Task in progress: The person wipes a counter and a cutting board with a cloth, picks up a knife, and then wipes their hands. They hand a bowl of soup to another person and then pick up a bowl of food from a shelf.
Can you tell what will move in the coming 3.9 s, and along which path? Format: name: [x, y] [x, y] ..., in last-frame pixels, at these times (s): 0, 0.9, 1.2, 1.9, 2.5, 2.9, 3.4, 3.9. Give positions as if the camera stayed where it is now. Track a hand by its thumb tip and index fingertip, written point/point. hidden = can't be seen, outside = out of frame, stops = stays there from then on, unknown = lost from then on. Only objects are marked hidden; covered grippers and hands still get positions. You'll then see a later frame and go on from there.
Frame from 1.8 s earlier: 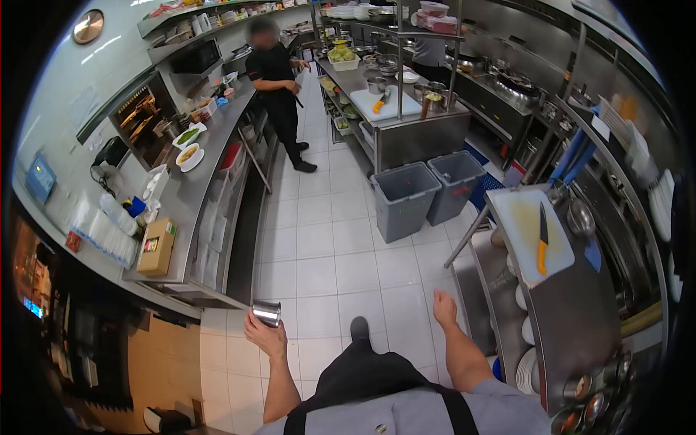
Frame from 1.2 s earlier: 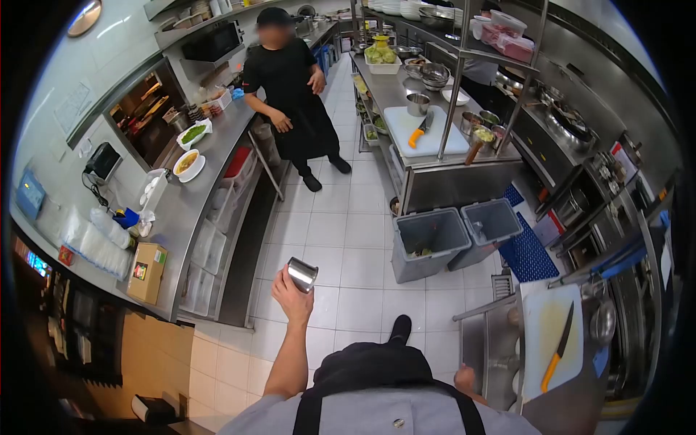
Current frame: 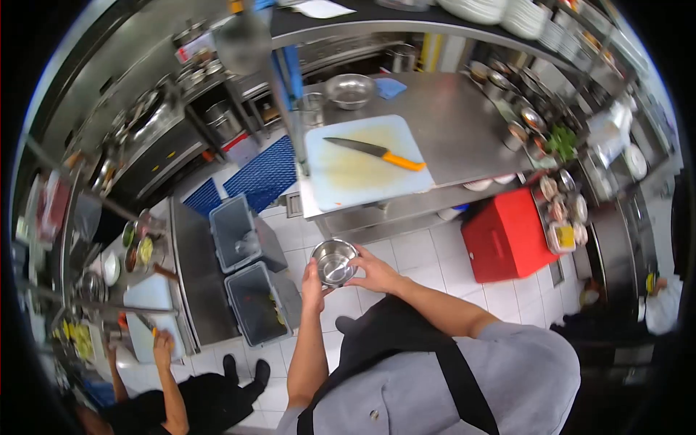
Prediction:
small stainless steel cup: [334, 262] [496, 149] [500, 165] [517, 166] [516, 174] [508, 181] [516, 179] [528, 167]
small blue-purple wiping cloth: [389, 88] [389, 88] [391, 84] [436, 90] [484, 109] [372, 80] [398, 102] [436, 173]
left hand: [310, 258]/[316, 259] [450, 163]/[447, 163] [406, 94]/[399, 82] [451, 91]/[441, 84] [489, 117]/[496, 113] [395, 81]/[386, 74] [416, 103]/[411, 93] [454, 179]/[446, 162]
right hand: [348, 284]/[346, 259] [499, 156]/[504, 154] [506, 172]/[512, 170] [517, 168]/[524, 167] [517, 174]/[523, 174] [509, 181]/[517, 182] [520, 184]/[526, 182] [536, 176]/[540, 168]

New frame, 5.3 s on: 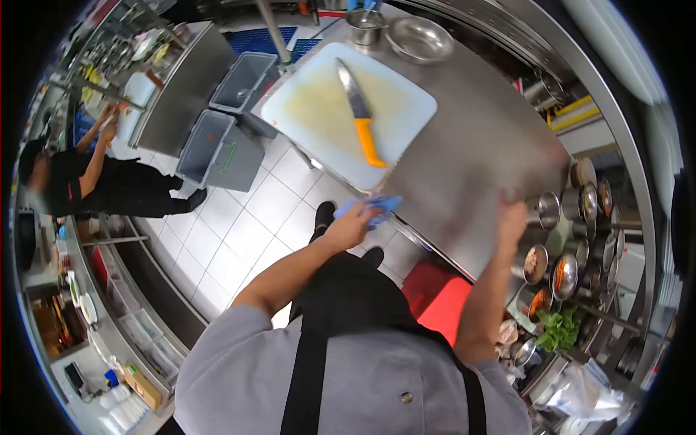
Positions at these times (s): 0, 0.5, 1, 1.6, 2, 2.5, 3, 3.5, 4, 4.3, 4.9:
small blue-purple wiping cloth: [372, 209] [272, 106] [368, 165] [373, 145] [253, 151] [337, 114] [219, 75] [242, 150] [306, 34] [299, 69] [236, 153]
chef's knife with orange handle: [360, 113] [359, 102] [431, 99] [474, 160] [401, 122] [333, 101] [381, 135] [378, 120] [371, 125] [371, 128] [367, 108]
left hand: [363, 223]/[376, 209] [284, 104]/[283, 90] [377, 148]/[385, 142] [384, 156]/[382, 153] [245, 122]/[253, 130] [333, 94]/[328, 107] [234, 66]/[232, 65] [236, 143]/[244, 142] [305, 45]/[312, 42] [296, 62]/[307, 61] [239, 141]/[238, 144]
right hand: [496, 184]/[507, 196] [368, 137]/[386, 128] [420, 144]/[435, 147] [458, 201]/[465, 207] [401, 166]/[414, 160] [341, 148]/[348, 135] [394, 179]/[404, 170] [382, 159]/[394, 155] [374, 160]/[385, 157] [371, 162]/[382, 160] [373, 134]/[384, 126]

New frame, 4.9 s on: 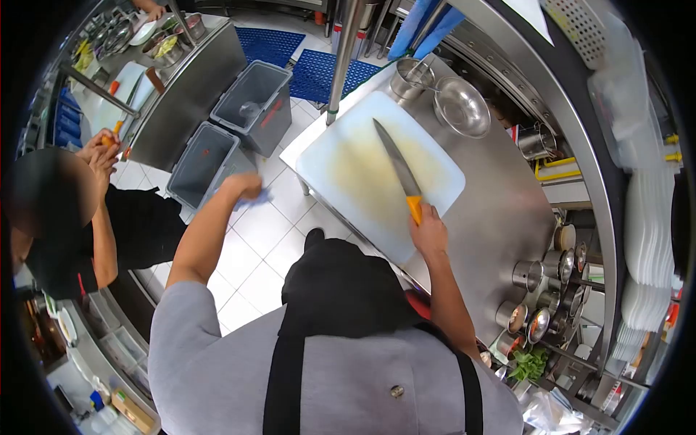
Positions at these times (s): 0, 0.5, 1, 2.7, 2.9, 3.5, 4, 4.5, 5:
small blue-purple wiping cloth: [253, 197] [379, 162] [386, 180] stops
left hand: [262, 188]/[259, 190] [389, 189]/[397, 167] [335, 260]/[331, 254] [269, 345]/[268, 346] [224, 287]/[224, 284] [239, 231]/[240, 230] [253, 127]/[254, 130] [279, 87]/[276, 90] [370, 60]/[367, 62]
right hand: [414, 213]/[424, 206] [426, 228]/[435, 219] [426, 290]/[423, 277] [315, 255]/[321, 251] [292, 230]/[298, 225] [235, 190]/[239, 190] [259, 106]/[265, 110] [304, 56]/[309, 61] [371, 24]/[372, 30]

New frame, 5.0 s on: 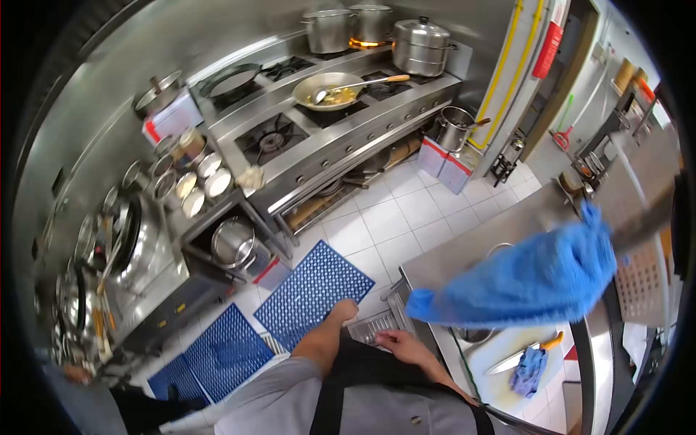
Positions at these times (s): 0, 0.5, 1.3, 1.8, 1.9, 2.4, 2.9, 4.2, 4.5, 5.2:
large blue terry towel: [522, 277] [522, 277] [522, 277] [522, 277] [522, 277] [522, 277] [522, 277] [461, 302] [473, 329] [480, 260]
left hand: [356, 305]/[352, 306] [341, 239]/[339, 239] [365, 165]/[360, 172] [391, 192]/[386, 199] [415, 183]/[416, 190] [468, 197]/[468, 203] [443, 179]/[441, 185] [466, 304]/[466, 331] [467, 318]/[487, 330] [413, 303]/[408, 298]
right hand: [378, 337]/[377, 331] [408, 213]/[406, 213] [434, 112]/[431, 114] [434, 116]/[433, 115] [434, 116]/[435, 114] [431, 118]/[429, 115] [428, 139]/[429, 143] [339, 246]/[331, 274] [427, 289]/[457, 311] [347, 380]/[347, 383]

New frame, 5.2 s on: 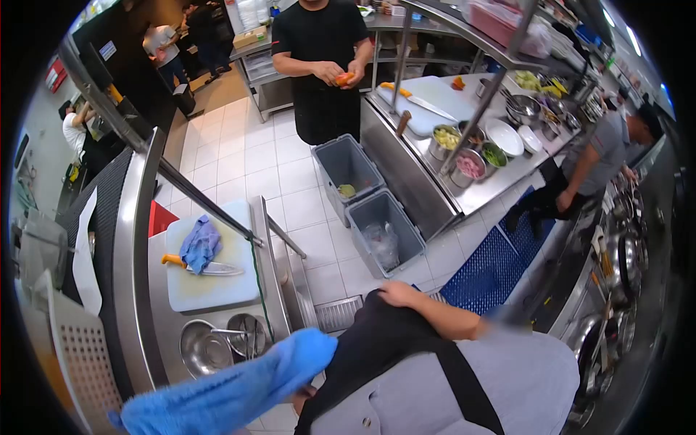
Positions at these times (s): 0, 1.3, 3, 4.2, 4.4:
left hand: [307, 370]/[310, 372] [250, 194]/[247, 202] [195, 166]/[194, 166] [214, 127]/[217, 131] [215, 131]/[220, 134]
right hand: [378, 294]/[377, 289] [362, 196]/[367, 201] [228, 86]/[233, 90] [190, 13]/[190, 10] [184, 65]/[188, 66]

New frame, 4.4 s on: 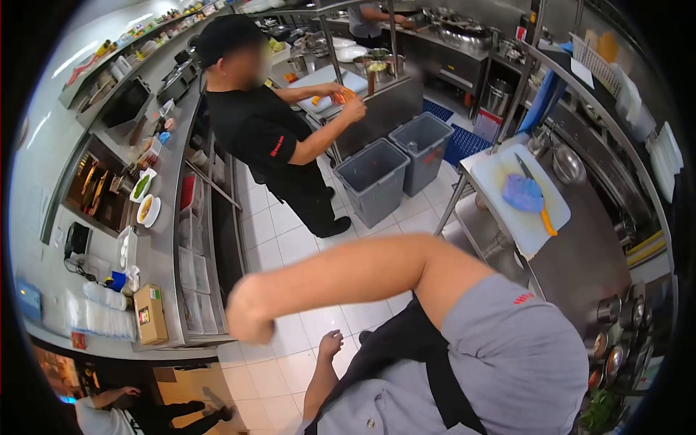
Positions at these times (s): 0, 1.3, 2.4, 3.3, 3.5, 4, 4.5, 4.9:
white paper towel: hidden [625, 91] [626, 87] [636, 97] hidden [568, 94] [532, 104] [519, 112]
left hand: [340, 332]/[339, 329] [398, 257]/[386, 250] [590, 55]/[596, 46] [627, 77]/[628, 71] [626, 81]/[624, 82] [548, 71]/[566, 89] [486, 104]/[507, 101] [489, 111]/[497, 108]
right hand: [265, 327]/[263, 324] [504, 171]/[496, 168] [631, 79]/[634, 82] [643, 83]/[645, 90] unknown

